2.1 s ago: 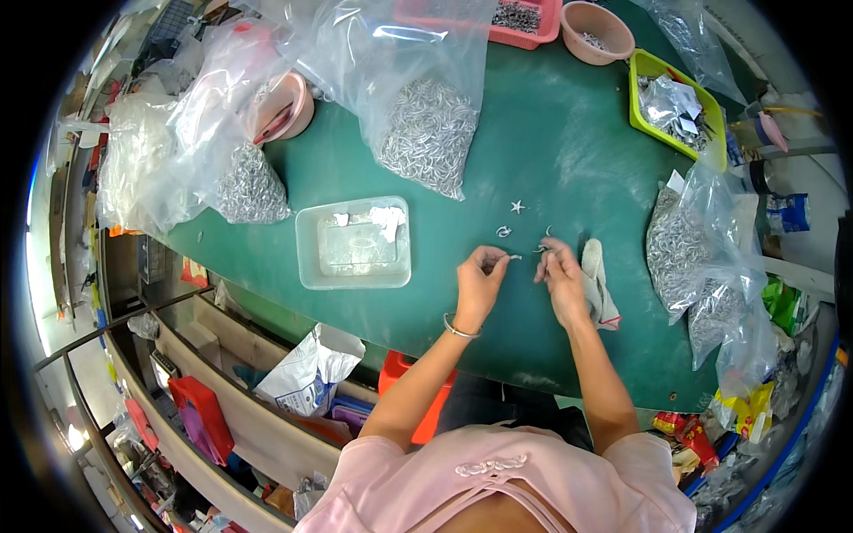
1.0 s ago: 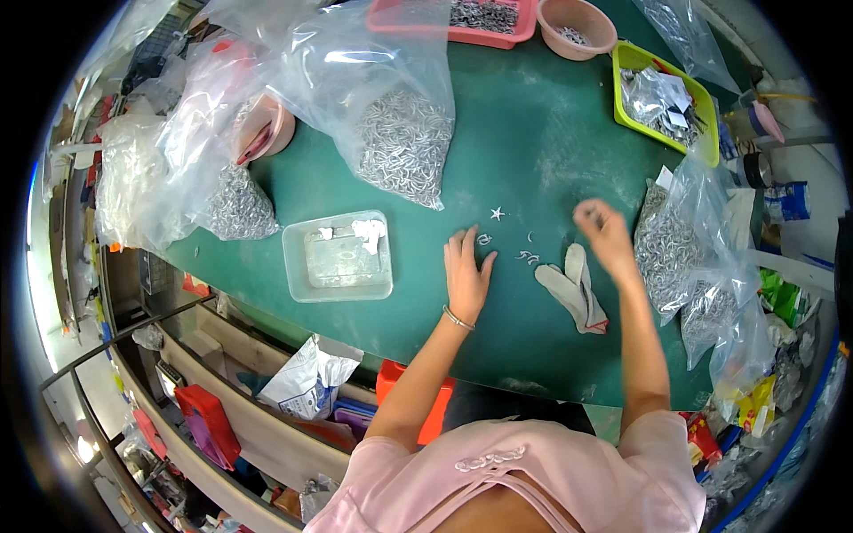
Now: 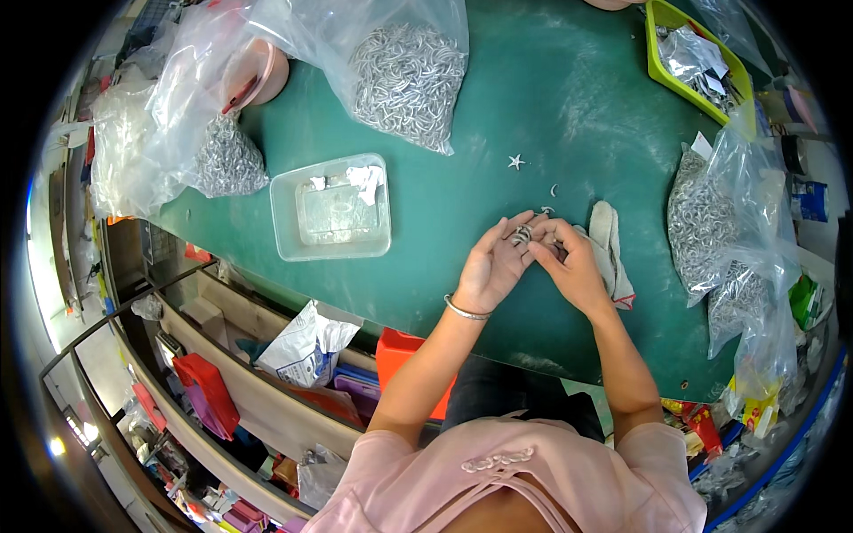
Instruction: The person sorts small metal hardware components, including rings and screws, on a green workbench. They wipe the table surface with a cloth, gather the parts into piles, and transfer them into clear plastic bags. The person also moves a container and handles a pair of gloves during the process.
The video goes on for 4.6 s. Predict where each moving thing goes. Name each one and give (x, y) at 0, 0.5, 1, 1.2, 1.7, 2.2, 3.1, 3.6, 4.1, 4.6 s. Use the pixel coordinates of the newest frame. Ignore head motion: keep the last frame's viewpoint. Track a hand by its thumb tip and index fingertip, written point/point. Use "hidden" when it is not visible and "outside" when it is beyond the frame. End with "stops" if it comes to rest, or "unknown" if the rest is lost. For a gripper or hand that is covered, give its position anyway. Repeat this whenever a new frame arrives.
handful of curved silver metal pieces: (520, 236) (501, 236) (496, 242) (494, 245) (473, 267) (464, 265) (396, 236) (496, 285) (521, 296) (516, 301)
left hand: (510, 226)/(530, 213) (501, 242)/(508, 210) (486, 236)/(500, 212) (488, 240)/(496, 215) (476, 266)/(479, 234) (462, 268)/(477, 249) (378, 257)/(423, 197) (463, 258)/(522, 242) (480, 267)/(545, 255) (468, 267)/(547, 259)
right hand: (540, 241)/(543, 233) (556, 192)/(567, 188) (542, 177)/(552, 168) (515, 162)/(528, 152) (527, 157)/(540, 140) (261, 23)/(293, 7) (434, 235)/(437, 218) (532, 296)/(534, 289) (558, 307)/(564, 305) (547, 317)/(548, 306)

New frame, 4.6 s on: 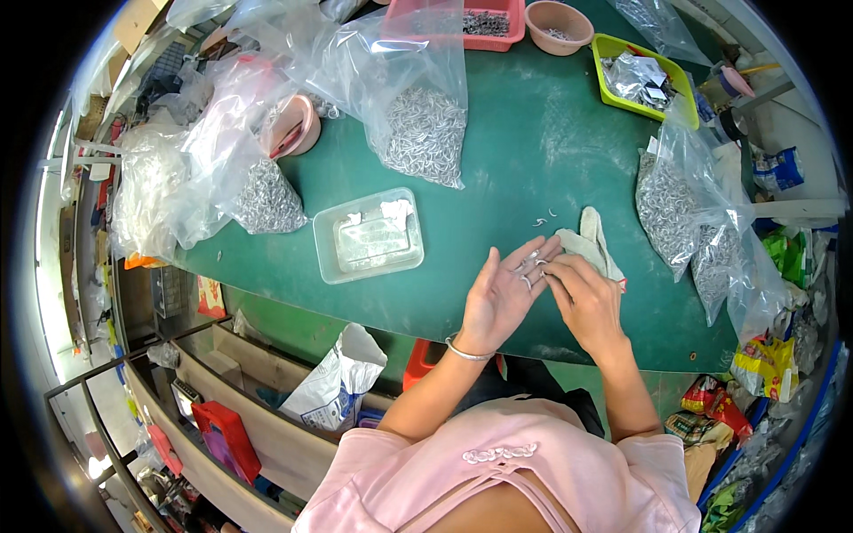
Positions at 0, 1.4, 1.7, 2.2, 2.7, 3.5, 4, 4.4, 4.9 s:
handful of curved silver metal pieces: (529, 269) (600, 299) (591, 303) (584, 302) (601, 299) hidden hidden hidden (522, 233)
small silver crescent piece: (552, 212) (552, 212) (552, 212) (552, 212) (552, 212) (552, 212) (552, 212) (572, 207) (596, 244)
left hand: (493, 246)/(545, 238) (595, 276)/(622, 276) (582, 280)/(609, 277) (576, 282)/(603, 279) (582, 267)/(620, 274) (574, 288)/(583, 271) (527, 246)/(519, 234) (539, 224)/(534, 213) (513, 216)/(533, 213)
right hand: (554, 279)/(552, 268) (679, 300)/(673, 292) (725, 255)/(722, 250) (738, 173)/(739, 172) (683, 266)/(680, 255) (733, 185)/(735, 184) (574, 223)/(575, 215) (575, 216)/(575, 215) (604, 247)/(596, 237)

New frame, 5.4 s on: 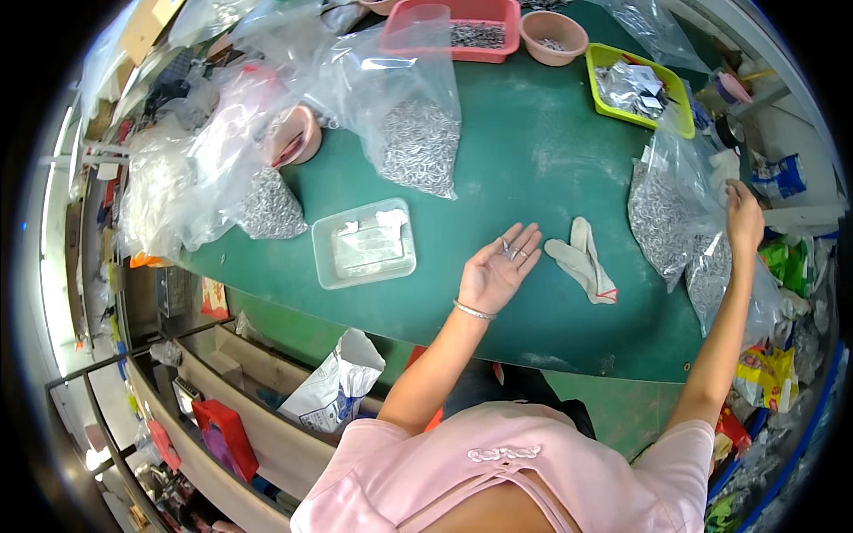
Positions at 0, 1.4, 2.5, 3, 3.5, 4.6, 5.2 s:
handful of curved silver metal pieces: (512, 252) (492, 270) hidden hidden hidden hidden hidden
small clear plastic bag of silver parts: (269, 204) (276, 202) (262, 194) (273, 201) (311, 202) (285, 205) (284, 206)
left hand: (498, 238)/(521, 225) (254, 146)/(253, 170) (250, 202)/(247, 209) (259, 174)/(254, 157) (290, 121)/(291, 120) (265, 148)/(266, 149) (251, 159)/(252, 159)
right hand: (730, 188)/(729, 183) (479, 272)/(478, 258) (279, 149)/(299, 148) (300, 126)/(313, 127) (289, 128)/(302, 126) (274, 115)/(283, 121) (276, 107)/(279, 111)

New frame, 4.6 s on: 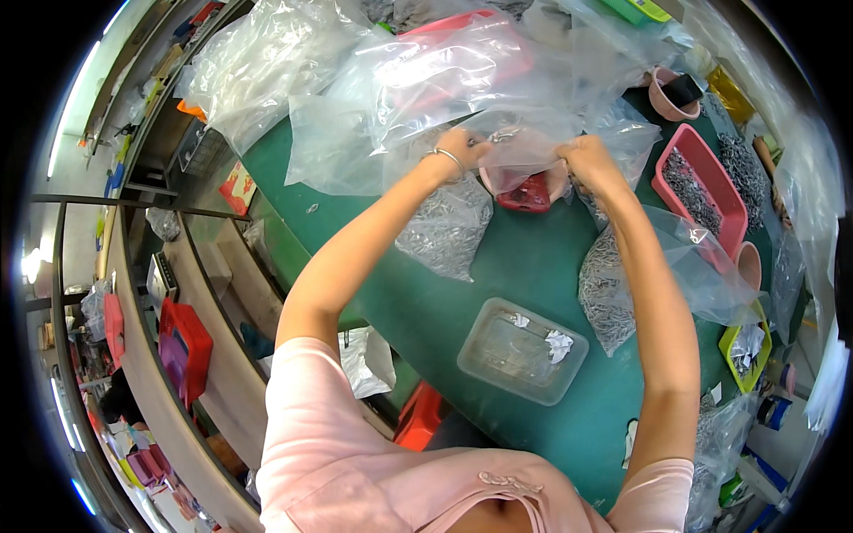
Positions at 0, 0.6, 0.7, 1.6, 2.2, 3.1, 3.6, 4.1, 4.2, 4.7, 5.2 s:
left hand: (490, 150)/(485, 147) (476, 157)/(476, 157) (475, 157)/(475, 157) (467, 287)/(482, 277) (414, 298)/(409, 292) (479, 322)/(491, 290) (436, 333)/(425, 307) (407, 313)/(385, 297) stops
right hand: (556, 149)/(562, 167) (567, 143)/(575, 161) (566, 143)/(575, 161) (543, 240)/(532, 225) (312, 131)/(313, 129) (500, 306)/(493, 294) (647, 146)/(642, 136) (557, 123)/(556, 112) (519, 143)/(516, 134) (506, 138)/(511, 135) (506, 140)/(511, 128)

